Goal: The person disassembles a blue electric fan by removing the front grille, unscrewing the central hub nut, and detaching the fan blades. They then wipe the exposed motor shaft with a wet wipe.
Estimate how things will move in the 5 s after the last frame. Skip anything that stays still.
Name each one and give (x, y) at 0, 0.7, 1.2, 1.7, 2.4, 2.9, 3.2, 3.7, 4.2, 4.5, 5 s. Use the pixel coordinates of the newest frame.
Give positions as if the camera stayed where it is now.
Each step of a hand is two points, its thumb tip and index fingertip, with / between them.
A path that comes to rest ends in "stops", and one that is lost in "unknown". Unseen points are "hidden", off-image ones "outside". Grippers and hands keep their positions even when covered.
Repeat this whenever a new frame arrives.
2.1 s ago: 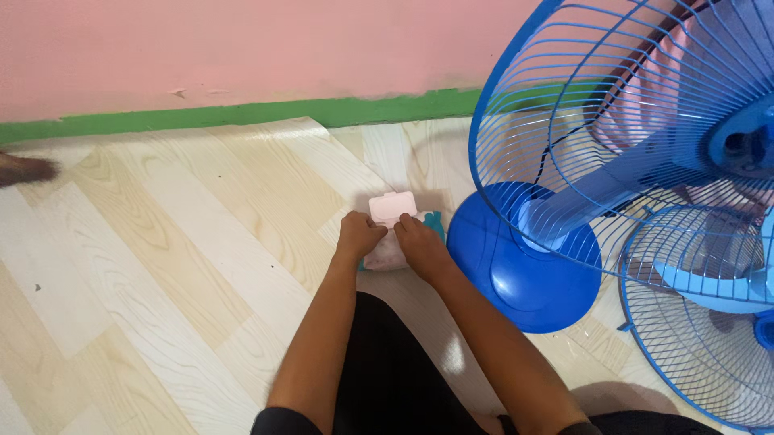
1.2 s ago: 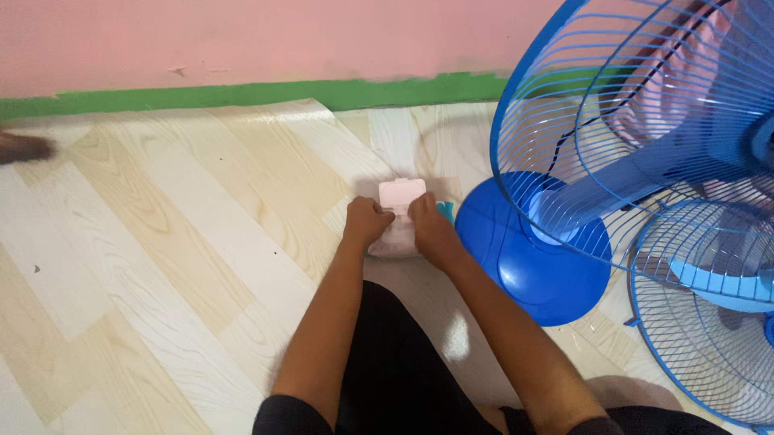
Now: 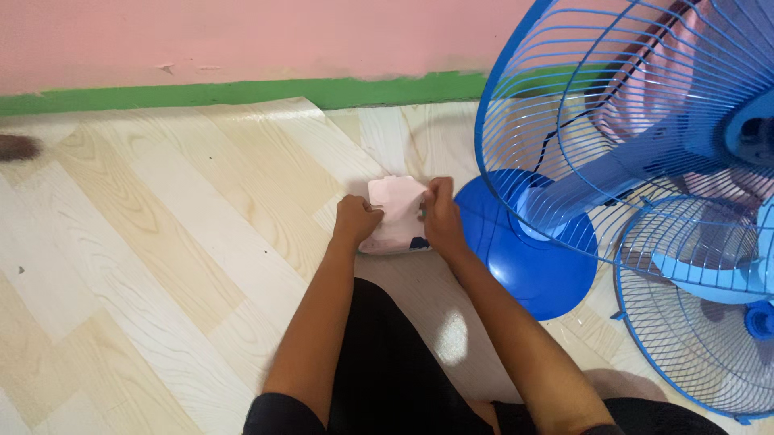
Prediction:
white wet wipe: (408, 203) (432, 215) (477, 256) (525, 290) (588, 300) (604, 314) (597, 325) (615, 312) (612, 310) (622, 316) (621, 315)
left hand: (378, 214)/(368, 216) (392, 206)/(386, 203) (464, 233)/(459, 234) (511, 264)/(507, 262) (578, 295)/(559, 260) (594, 305)/(582, 259) (611, 318)/(593, 263) (613, 308)/(590, 291) (590, 286)/(579, 282) (585, 278)/(576, 274) (583, 271)/(572, 267)
right hand: (426, 195)/(427, 190) (446, 215)/(454, 195) (498, 261)/(505, 242) (547, 292)/(552, 270) (610, 311)/(634, 275) (665, 315)/(614, 293) (618, 325)/(605, 294) (616, 320)/(633, 309) (627, 326)/(633, 309) (704, 323)/(655, 305) (705, 320)/(658, 300)

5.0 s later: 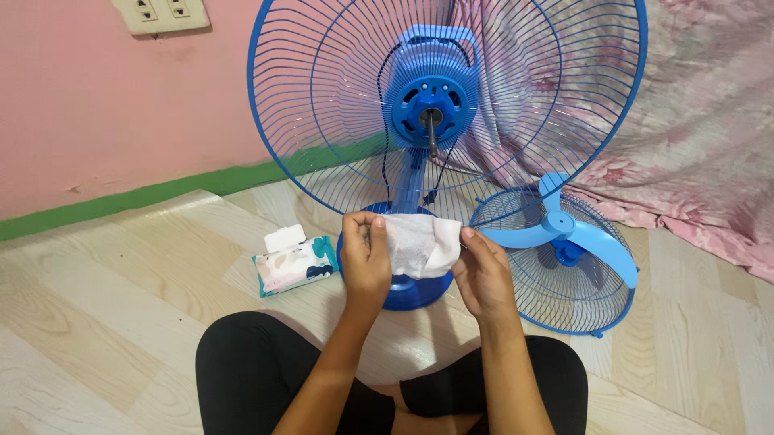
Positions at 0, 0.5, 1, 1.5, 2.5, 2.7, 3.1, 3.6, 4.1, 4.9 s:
white wet wipe: (421, 244) (412, 232) (412, 230) (412, 232) (420, 235) (421, 234) (420, 239) (423, 256) (431, 243) (435, 210)
left hand: (378, 219)/(378, 221) (360, 212)/(360, 213) (350, 210)/(350, 210) (338, 205)/(337, 205) (374, 215)/(372, 200) (372, 217)/(368, 203) (378, 219)/(375, 210) (406, 230)/(401, 218) (409, 226)/(404, 215) (377, 215)/(371, 204)
right hand: (470, 231)/(447, 229) (469, 231)/(468, 221) (472, 231)/(486, 227) (477, 225)/(493, 218) (463, 234)/(473, 223) (469, 233)/(478, 224) (464, 240)/(450, 237) (436, 256)/(445, 223) (444, 239)/(438, 224) (454, 186)/(438, 180)

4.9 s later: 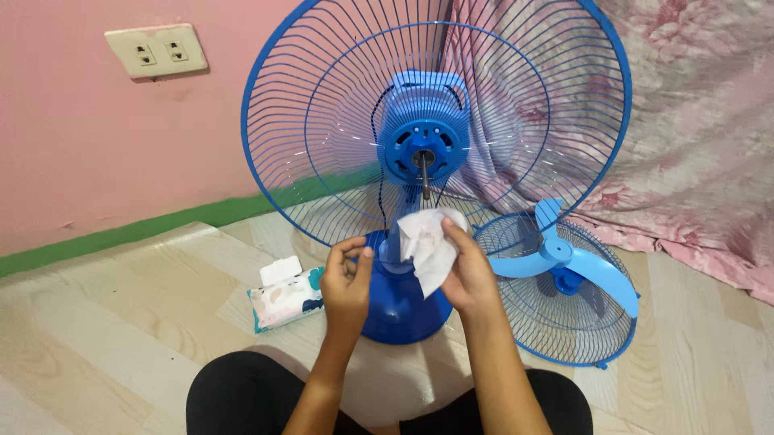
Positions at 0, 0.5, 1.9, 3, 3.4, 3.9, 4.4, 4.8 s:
white wet wipe: (428, 245) (425, 223) (417, 211) (419, 208) (419, 202) (420, 208) (422, 197) (419, 198)
left hand: (370, 252)/(363, 241) (357, 255)/(355, 248) (363, 262)/(364, 257) (369, 264)/(370, 259) stops
right hand: (446, 221)/(430, 215) (448, 198)/(423, 193) (431, 183)/(420, 177) (433, 171)/(433, 177) (430, 165)/(434, 174) (432, 173)/(427, 174) (436, 162)/(427, 163) (436, 162)/(427, 162)

